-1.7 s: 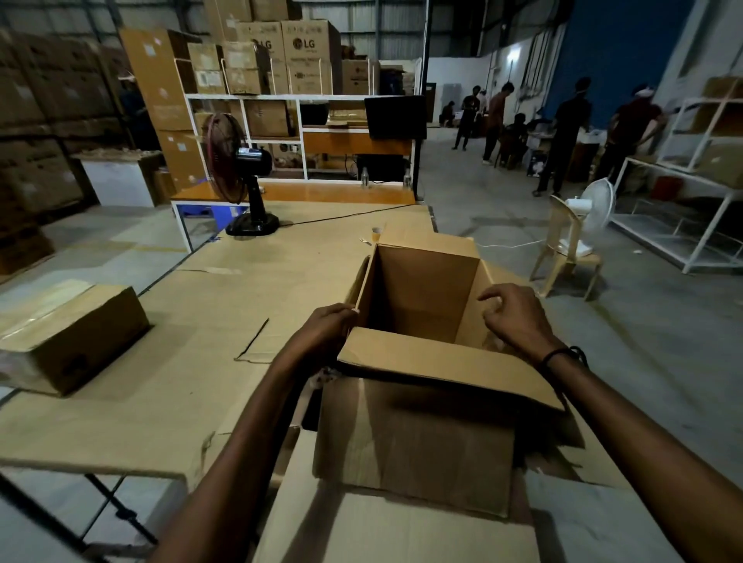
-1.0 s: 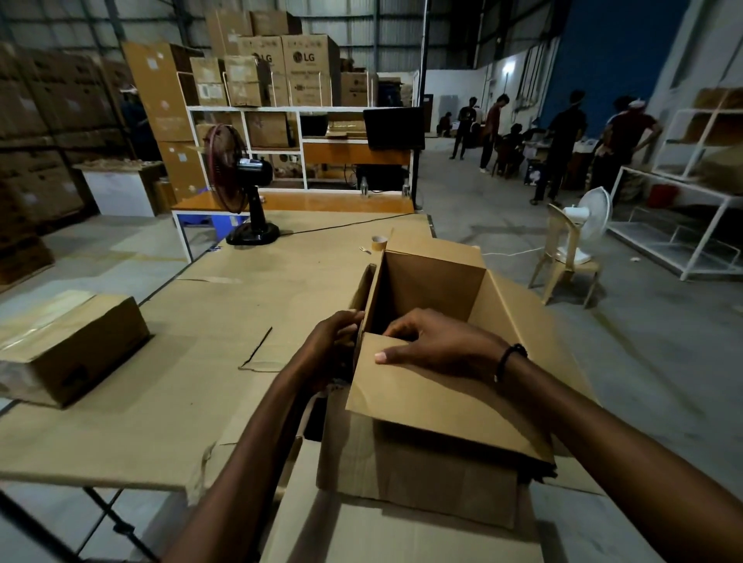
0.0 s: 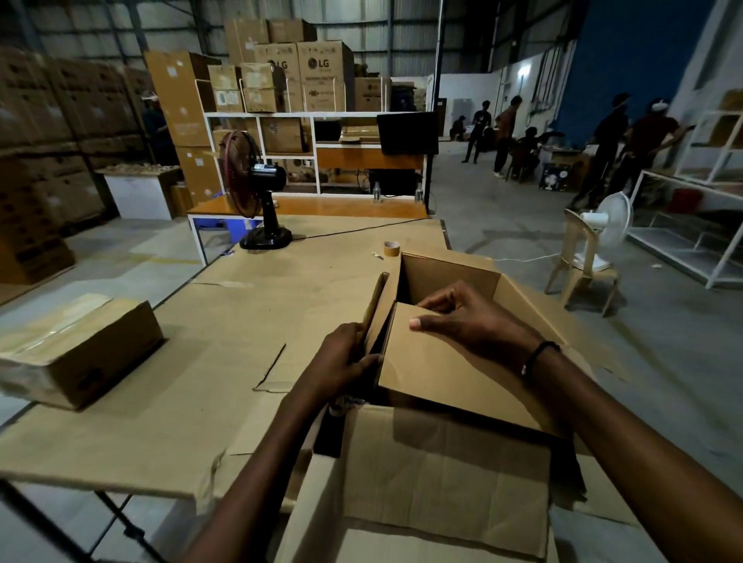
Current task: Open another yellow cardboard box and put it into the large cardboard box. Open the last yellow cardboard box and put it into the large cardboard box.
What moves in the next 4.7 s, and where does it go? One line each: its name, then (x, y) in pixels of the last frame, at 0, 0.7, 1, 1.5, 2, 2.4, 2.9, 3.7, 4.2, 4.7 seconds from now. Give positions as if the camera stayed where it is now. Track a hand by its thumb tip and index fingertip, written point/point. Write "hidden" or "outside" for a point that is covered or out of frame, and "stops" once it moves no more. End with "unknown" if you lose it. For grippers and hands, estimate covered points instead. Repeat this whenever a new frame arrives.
medium yellow cardboard box: (459, 337) (455, 327) (454, 319) (459, 317) (450, 347) (434, 361) (433, 357) (301, 307) stops
left hand: (378, 356)/(367, 331) (350, 332)/(357, 321) (353, 332)/(358, 317) (339, 315)/(337, 300) (331, 339)/(330, 338) (346, 346)/(338, 338) (367, 347)/(362, 322) (274, 366)/(275, 357) (60, 423)/(67, 419) outside
right hand: (411, 320)/(410, 324) (410, 316)/(410, 313) (404, 304)/(403, 292) (409, 301)/(404, 294) (394, 354)/(388, 342) (377, 388)/(373, 363) (461, 368)/(476, 353) (369, 348)/(367, 353) (119, 396)/(129, 398) (33, 385)/(71, 370)

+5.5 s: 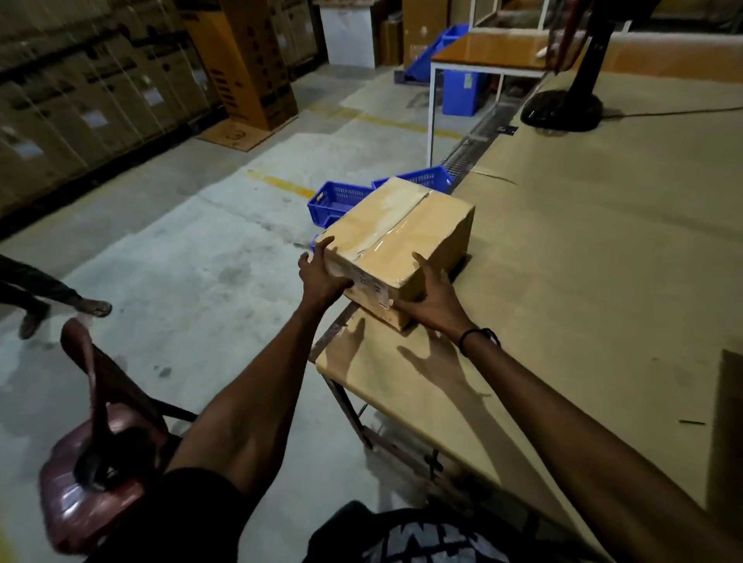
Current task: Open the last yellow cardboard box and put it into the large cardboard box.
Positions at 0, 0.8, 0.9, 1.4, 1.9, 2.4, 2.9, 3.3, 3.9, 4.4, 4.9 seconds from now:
small yellow cardboard box with tape and labels: (397, 246) (447, 277) (463, 285) (552, 298) (576, 348) (563, 339) (556, 348) (561, 347) (577, 358) (563, 343) (559, 340)
left hand: (351, 288)/(335, 245) (392, 303)/(386, 261) (408, 301)/(399, 253) (508, 263)/(490, 215) (619, 280)/(583, 196) (584, 290)/(545, 245) (573, 347)/(558, 306) (559, 408)/(560, 337) (511, 351)/(515, 316) (491, 338)/(522, 292) (534, 334)/(531, 321)
right hand: (391, 303)/(415, 253) (442, 322)/(476, 292) (469, 321)/(514, 290) (602, 326)/(691, 285) outside (636, 298)/(697, 291) (586, 341)/(620, 322) (567, 418)/(592, 367) (721, 410)/(726, 375) (630, 380)/(633, 332) (586, 358)/(592, 337)

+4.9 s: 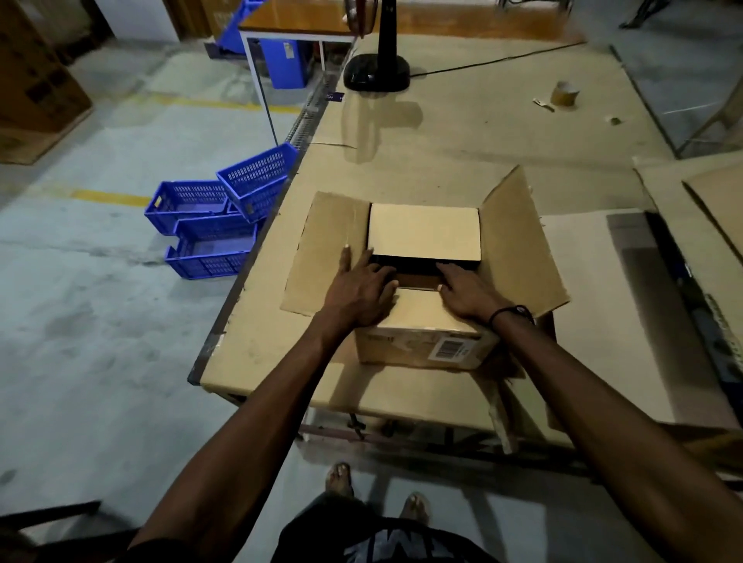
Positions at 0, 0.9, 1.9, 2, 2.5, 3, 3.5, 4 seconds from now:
small yellow cardboard box with tape and labels: (423, 279) (426, 262) (423, 279) stops
left hand: (395, 279)/(392, 269) (398, 259)/(412, 251) (404, 341)/(405, 245) (404, 342)/(402, 245) (404, 340)/(389, 247) (406, 336)/(387, 245) (406, 335)/(376, 248) (397, 289)/(356, 246)
right hand: (441, 286)/(442, 268) (455, 204)/(465, 174) (437, 228)/(453, 194) (439, 231)/(453, 195) (459, 251)/(456, 202) (461, 249)/(455, 207) (464, 246)/(457, 203) (477, 288)/(484, 235)

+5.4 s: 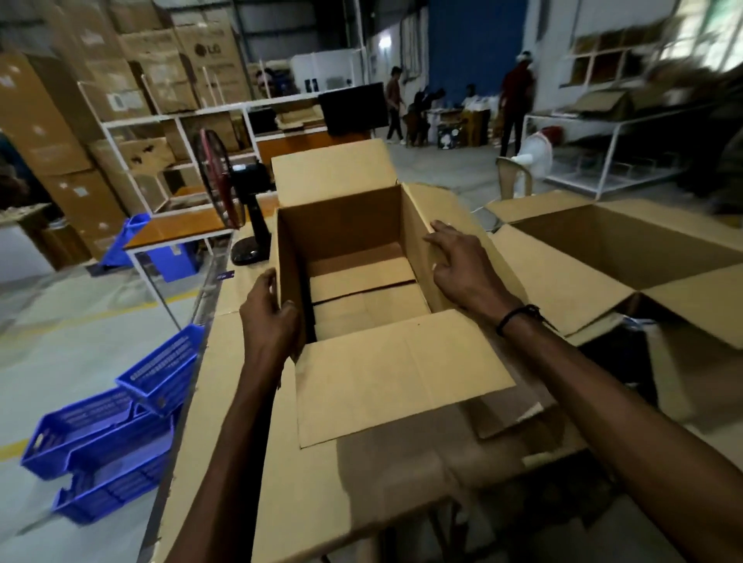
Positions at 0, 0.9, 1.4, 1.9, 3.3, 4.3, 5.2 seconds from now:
small yellow cardboard box with tape and labels: (366, 284) (634, 196) (663, 178) (645, 183) (617, 263) (615, 262) (657, 244)
left hand: (285, 306)/(273, 267) (570, 198)/(561, 165) (614, 178)/(602, 160) (619, 171)/(617, 158) (601, 271)/(591, 260) (610, 251)/(577, 239) (648, 208)/(640, 201)
right hand: (448, 269)/(427, 238) outside outside (740, 153)/(710, 140) (701, 246)/(671, 226) (685, 235)/(664, 218) (724, 197)/(707, 184)

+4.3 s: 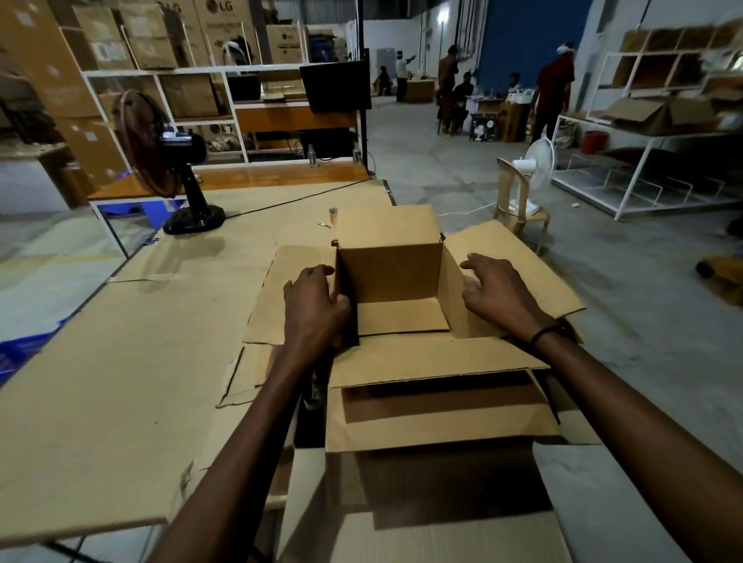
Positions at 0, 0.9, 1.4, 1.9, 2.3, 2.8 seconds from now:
left hand: (342, 297)/(331, 275) (343, 257)/(344, 246) (344, 259)/(348, 256) (359, 321)/(357, 314) (367, 360)/(356, 337) (376, 405)/(349, 354)
right hand: (470, 291)/(463, 266) (487, 257)/(476, 237) (503, 239)/(491, 225) (505, 290)/(497, 273) (494, 338)/(489, 313) (505, 392)/(513, 342)

